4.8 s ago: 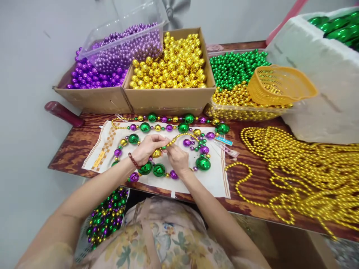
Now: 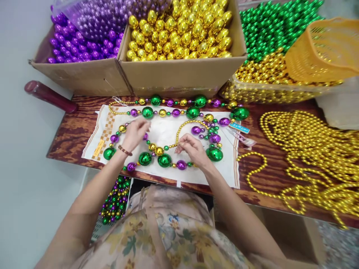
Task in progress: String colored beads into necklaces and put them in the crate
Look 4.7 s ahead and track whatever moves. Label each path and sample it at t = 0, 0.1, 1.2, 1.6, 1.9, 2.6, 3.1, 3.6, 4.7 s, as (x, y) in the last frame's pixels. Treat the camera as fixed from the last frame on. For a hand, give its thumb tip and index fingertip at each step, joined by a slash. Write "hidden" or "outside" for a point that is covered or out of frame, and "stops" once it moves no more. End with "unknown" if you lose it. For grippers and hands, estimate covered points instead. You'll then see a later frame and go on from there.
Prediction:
left hand: (153, 123)/(150, 128) (165, 138)/(161, 145) (163, 131)/(162, 131) (161, 133)/(160, 134) (159, 129)/(157, 131) (157, 133)/(160, 132) (157, 131)/(160, 132) (156, 131)/(153, 135) (148, 114)/(148, 117)
right hand: (179, 142)/(180, 145) (178, 142)/(180, 144) (173, 117)/(175, 118) (146, 111)/(147, 111) (159, 124)/(158, 122) (160, 135)/(156, 133) (160, 133)/(159, 134) (184, 132)/(187, 134) (155, 126)/(156, 128)

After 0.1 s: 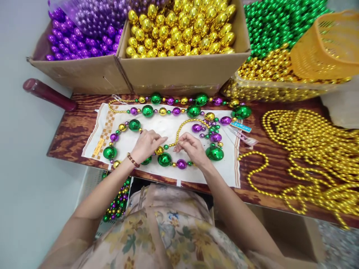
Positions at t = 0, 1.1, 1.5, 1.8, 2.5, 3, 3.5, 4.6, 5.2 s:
left hand: (165, 137)/(160, 144) (162, 130)/(161, 130) (160, 133)/(159, 133) (159, 129)/(157, 130) (156, 133)/(159, 131) (157, 130)/(160, 131) (155, 130)/(152, 134) (147, 113)/(147, 116) (167, 144)/(165, 149)
right hand: (177, 141)/(180, 143) (172, 116)/(174, 117) (146, 110)/(147, 110) (159, 123)/(157, 121) (159, 134)/(156, 133) (159, 132)/(159, 133) (184, 131)/(187, 133) (154, 126)/(155, 127) (164, 123)/(166, 124)

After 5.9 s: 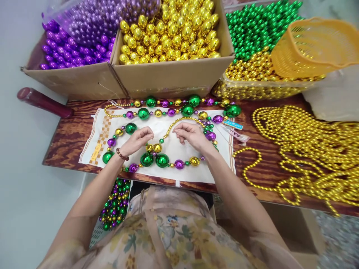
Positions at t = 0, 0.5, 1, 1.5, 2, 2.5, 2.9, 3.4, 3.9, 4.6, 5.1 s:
pink thread snips: (238, 136) (238, 136) (236, 132) (180, 135) (163, 133) (161, 133) (161, 132) (221, 130) (231, 134) (245, 138) (245, 138)
left hand: (156, 135)/(152, 139) (161, 131)/(159, 133) (157, 129)/(156, 131) (152, 127)/(153, 130) (151, 126)/(152, 129) (152, 126)/(153, 129) (152, 127)/(153, 130) (128, 150)/(130, 152) (126, 207)/(122, 211) (255, 236)/(252, 236) (227, 206)/(222, 200)
right hand: (173, 130)/(175, 131) (188, 117)/(184, 115) (238, 136)/(238, 137) (183, 136)/(180, 135) (164, 133)/(165, 136) (162, 133)/(161, 137) (162, 133)/(162, 137) (219, 133)/(214, 135) unknown

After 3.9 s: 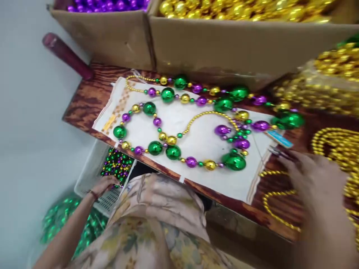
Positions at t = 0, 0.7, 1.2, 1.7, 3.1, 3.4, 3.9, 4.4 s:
purple, green and gold bead necklace: (172, 146) (172, 146) (172, 146) (168, 146) (159, 134) stops
pink thread snips: (260, 141) (273, 150) stops
blue lighter: (279, 138) (279, 138) (265, 129) (279, 133) (168, 98) (165, 98) stops
left hand: (121, 183)/(117, 185) (243, 248)/(239, 246) (226, 216)/(220, 208) (169, 144)/(165, 133) (149, 111)/(155, 108) (151, 111)/(156, 110) (151, 110)/(152, 111) (150, 110)/(152, 111)

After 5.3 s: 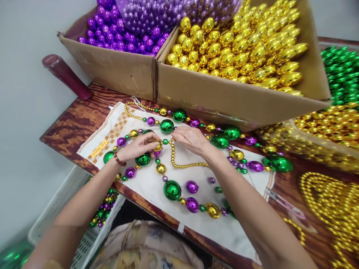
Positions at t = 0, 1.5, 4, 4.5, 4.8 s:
purple, green and gold bead necklace: (165, 171) (177, 187) (275, 196) (188, 182) (155, 199)
blue lighter: (175, 132) (247, 167) (272, 187) stops
left hand: (161, 144)/(160, 144) (171, 165)/(173, 154) (142, 247)/(148, 207) (84, 205)/(80, 189) (60, 206)/(56, 188)
right hand: (171, 132)/(178, 141) (251, 181)/(245, 174) unknown

